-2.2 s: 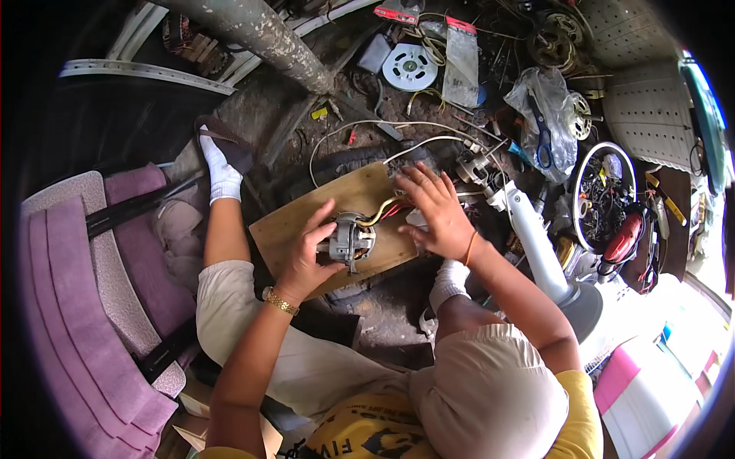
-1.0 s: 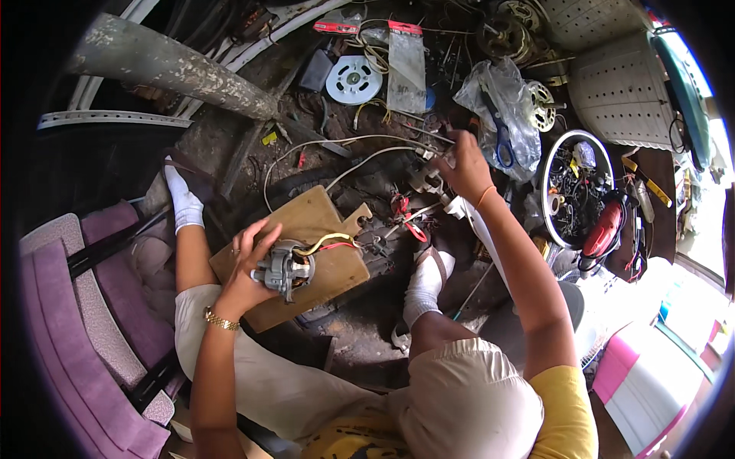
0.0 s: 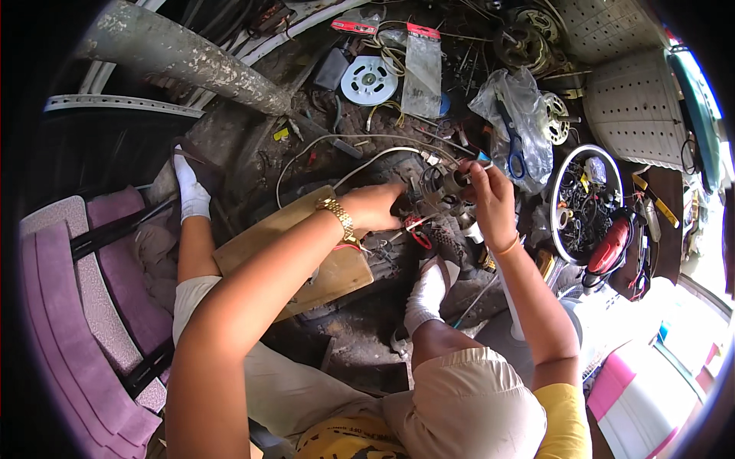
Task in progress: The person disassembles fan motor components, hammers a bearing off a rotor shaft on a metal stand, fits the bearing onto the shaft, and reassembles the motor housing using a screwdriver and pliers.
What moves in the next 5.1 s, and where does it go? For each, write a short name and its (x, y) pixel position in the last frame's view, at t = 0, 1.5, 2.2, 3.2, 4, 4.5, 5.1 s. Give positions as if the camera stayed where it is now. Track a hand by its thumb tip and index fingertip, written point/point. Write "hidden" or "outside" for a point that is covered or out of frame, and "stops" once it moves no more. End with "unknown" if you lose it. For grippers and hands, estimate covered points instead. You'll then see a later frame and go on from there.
metal motor housing: (441, 186) (440, 246) (467, 252) (434, 276) (470, 252) (482, 257) (476, 266)
rotor with steel shaft: hidden (436, 248) (462, 252) (427, 277) (452, 267) (463, 269) (450, 278)
white fan stand with grey base: (513, 298) (512, 316) (518, 325) (506, 333) (524, 308) (523, 304) (521, 299)
black oil bottle: (332, 69) (332, 69) (332, 69) (332, 69) (332, 69) (332, 69) (319, 5)
crumpled clear packet with red header: (358, 21) (358, 21) (358, 21) (358, 21) (358, 21) (358, 21) (395, 17)
left hand: (405, 221)/(406, 182) (444, 275)/(433, 238) (457, 276)/(457, 261) (417, 294)/(427, 289) (461, 283)/(445, 259) (474, 291)/(457, 265) (455, 305)/(439, 259)
right hand: (474, 167)/(463, 175) (459, 238)/(447, 229) (484, 243)/(474, 231) (445, 265)/(443, 260) (515, 155)/(514, 155) (342, 59)/(316, 55) (308, 23)/(320, 1)

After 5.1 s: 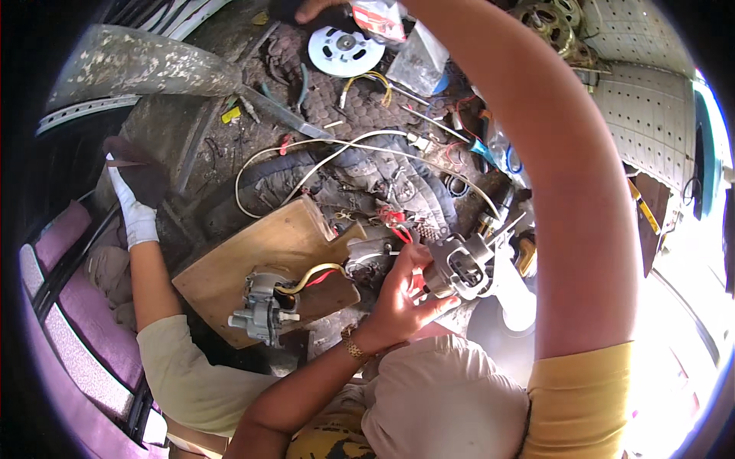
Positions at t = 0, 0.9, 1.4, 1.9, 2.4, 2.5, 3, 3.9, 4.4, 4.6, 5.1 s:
metal motor housing: (465, 264) (439, 212) (438, 196) (446, 196) (447, 198) (449, 197) (439, 200) (410, 224) (391, 224) (387, 222) (398, 223)
rotor with steel shaft: (441, 277) (421, 240) (429, 220) (438, 221) (437, 222) (438, 221) (421, 218) (398, 226) (388, 223) (381, 221) (394, 222)
white fan stand with grey base: (513, 295) (492, 270) (491, 266) (488, 267) (488, 268) (490, 268) (494, 269) (496, 283) stops
black oil bottle: (301, 11) (533, 138) (518, 130) (527, 146) (530, 152) (534, 144) (552, 173) (539, 173) stops
crumpled clear packet with red header: (377, 20) (264, 133) stops
left hand: (447, 304)/(429, 258) (440, 256)/(412, 230) (447, 235)/(420, 215) (452, 239)/(424, 216) (453, 242)/(427, 217) (453, 243)/(428, 216) (438, 238)/(413, 209) (403, 245)/(392, 232) (395, 244)/(375, 224) (390, 243)/(366, 224) (385, 243)/(376, 232)
right hand: (294, 28)/(306, 5) (545, 139)/(535, 109) (527, 127)/(523, 108) (511, 163)/(543, 118) (510, 169)/(548, 121) (516, 158)/(546, 116) (560, 158)/(561, 158) (418, 211)/(406, 197) (402, 218)/(397, 204) (398, 215)/(395, 201) (406, 207)/(397, 211)

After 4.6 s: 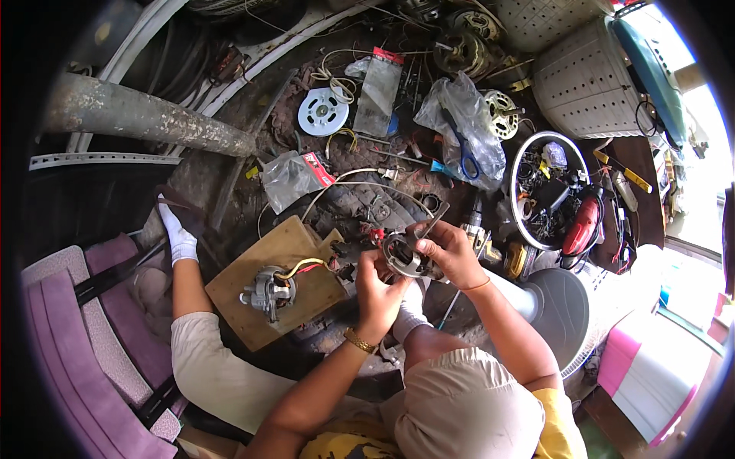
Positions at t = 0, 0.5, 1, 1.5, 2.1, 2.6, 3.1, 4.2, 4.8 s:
metal motor housing: (407, 254) (416, 254) (418, 257) (389, 280) (380, 274) (387, 264) (386, 263) (388, 267) (387, 274)
rotor with steel shaft: (402, 252) (413, 253) (414, 255) (387, 280) (376, 277) (378, 266) (378, 267) (381, 268) (379, 276)
white fan stand with grey base: (513, 298) (512, 297) (514, 298) (489, 302) (456, 288) (452, 282) (463, 284) (497, 292) (476, 294)
clear plastic bag with blue scissors: (463, 130) (463, 130) (463, 130) (463, 130) (463, 130) (463, 130) (463, 130) (463, 130) (448, 141)
left hand: (411, 272)/(389, 256) (406, 272)/(398, 263) (396, 262)/(423, 274) (397, 310)/(382, 271) (385, 294)/(373, 266) (389, 280)/(376, 257) (395, 281)/(374, 259) (400, 278)/(384, 261) (401, 286)/(380, 271)
right hand: (415, 246)/(413, 234) (422, 238)/(416, 242) (424, 243)/(415, 241) (391, 297)/(400, 269) (394, 196)/(397, 185) (396, 167)/(396, 164) (391, 152)/(393, 150) (392, 184)/(386, 173) (473, 156)/(475, 145)

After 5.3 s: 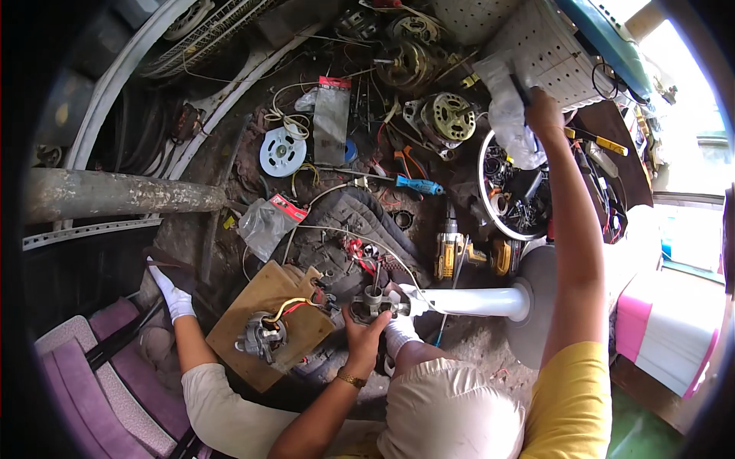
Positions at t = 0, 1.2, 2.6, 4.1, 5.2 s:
metal motor housing: (373, 306) (374, 309) (382, 296) (384, 297) (391, 298)
rotor with steel shaft: (366, 309) (367, 313) (377, 299) (379, 299) (387, 315)
white fan stand with grey base: (473, 302) (463, 307) (454, 300) (471, 305) (491, 300)
crumpled clear packet with red header: (270, 225) (270, 225) (277, 53) (316, 70) (316, 70)
clear plastic bag with blue scissors: (511, 112) (500, 128) stops
dark-handled pliers: hidden hidden hidden (461, 200) (417, 267)
left hand: (388, 314)/(364, 300) (388, 323)/(363, 305) (395, 309)/(370, 293) (405, 313)/(364, 276) (369, 314)/(403, 313)
right hand: (532, 105)/(532, 96) (369, 157)/(380, 155) (286, 76)/(276, 69) (490, 168)/(459, 173) (419, 272)/(411, 255)

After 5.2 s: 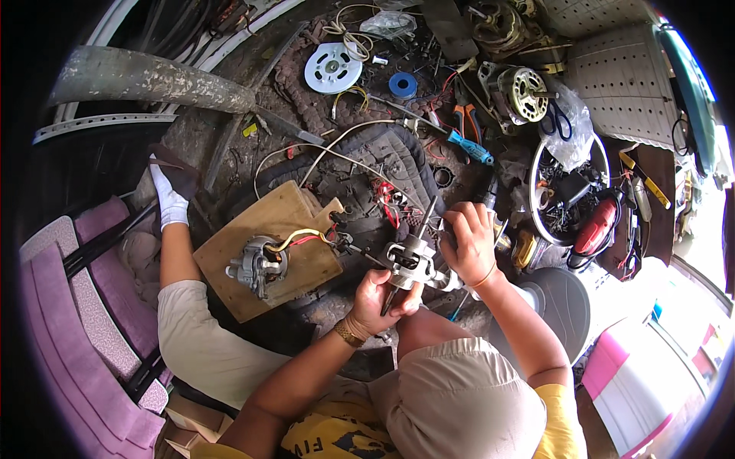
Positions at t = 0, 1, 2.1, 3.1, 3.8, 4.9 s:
metal motor housing: (412, 258) (416, 250) (403, 247) (398, 248) (430, 199) hidden
rotor with steel shaft: (403, 277) (408, 271) (395, 255) (393, 250) (367, 295) outside
white fan stand with grey base: (517, 294) (500, 304) (490, 284) (506, 290) (479, 264) (480, 273)
dark-handled pliers: (448, 233) (441, 215) (429, 96) hidden hidden hidden
black plastic spoked ring: hidden hidden hidden hidden (373, 294) outside
left hand: (383, 270)/(420, 278) (390, 262)/(424, 280) (396, 255)/(392, 283) (391, 261)/(391, 248) (359, 307)/(370, 294) outside
right hand: (448, 238)/(446, 218) (451, 235)/(449, 222) (435, 111)/(442, 94) (405, 238)/(410, 240) (434, 181)/(437, 185) outside

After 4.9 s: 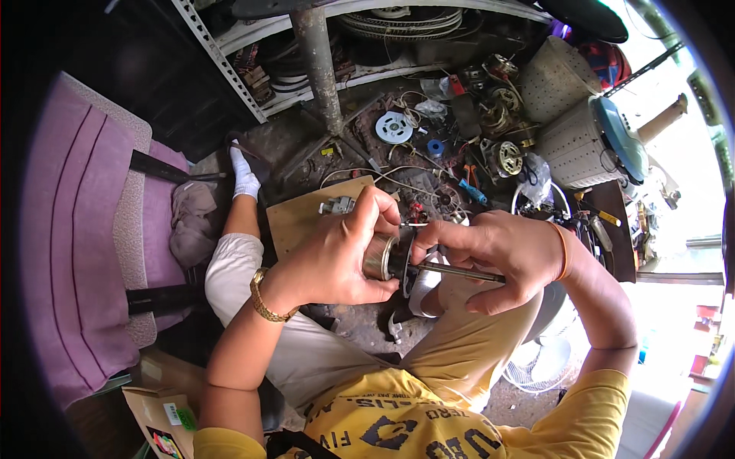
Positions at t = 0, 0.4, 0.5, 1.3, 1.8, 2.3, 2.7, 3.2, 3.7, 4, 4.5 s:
rotor with steel shaft: (382, 257) (401, 238) (407, 213) (419, 202) (410, 224) (353, 251) (345, 152) (373, 143) (383, 142) (368, 162) (310, 140)
black plastic spoked ring: (407, 262) (429, 236) (430, 207) (432, 194) (429, 219) (458, 180) (420, 150) hidden hidden hidden hidden
left hand: (396, 284)/(391, 216) (416, 259)/(404, 202) (424, 236)/(405, 185) (432, 213)/(426, 198) (418, 227)/(416, 230) (350, 235)/(359, 264) (337, 153)/(352, 147) (371, 145)/(379, 128) (370, 173)/(354, 157) (361, 187)/(355, 152) (336, 158)/(321, 127)
right hand: (472, 309)/(422, 260) (545, 268)/(490, 176) (522, 240)/(479, 157) (428, 208)/(422, 187) (429, 241)/(413, 209) (459, 195)/(451, 166) (415, 164)/(415, 140) (396, 137)/(380, 149) (394, 147)/(393, 158) (400, 167)/(402, 157) (417, 160)/(425, 161)

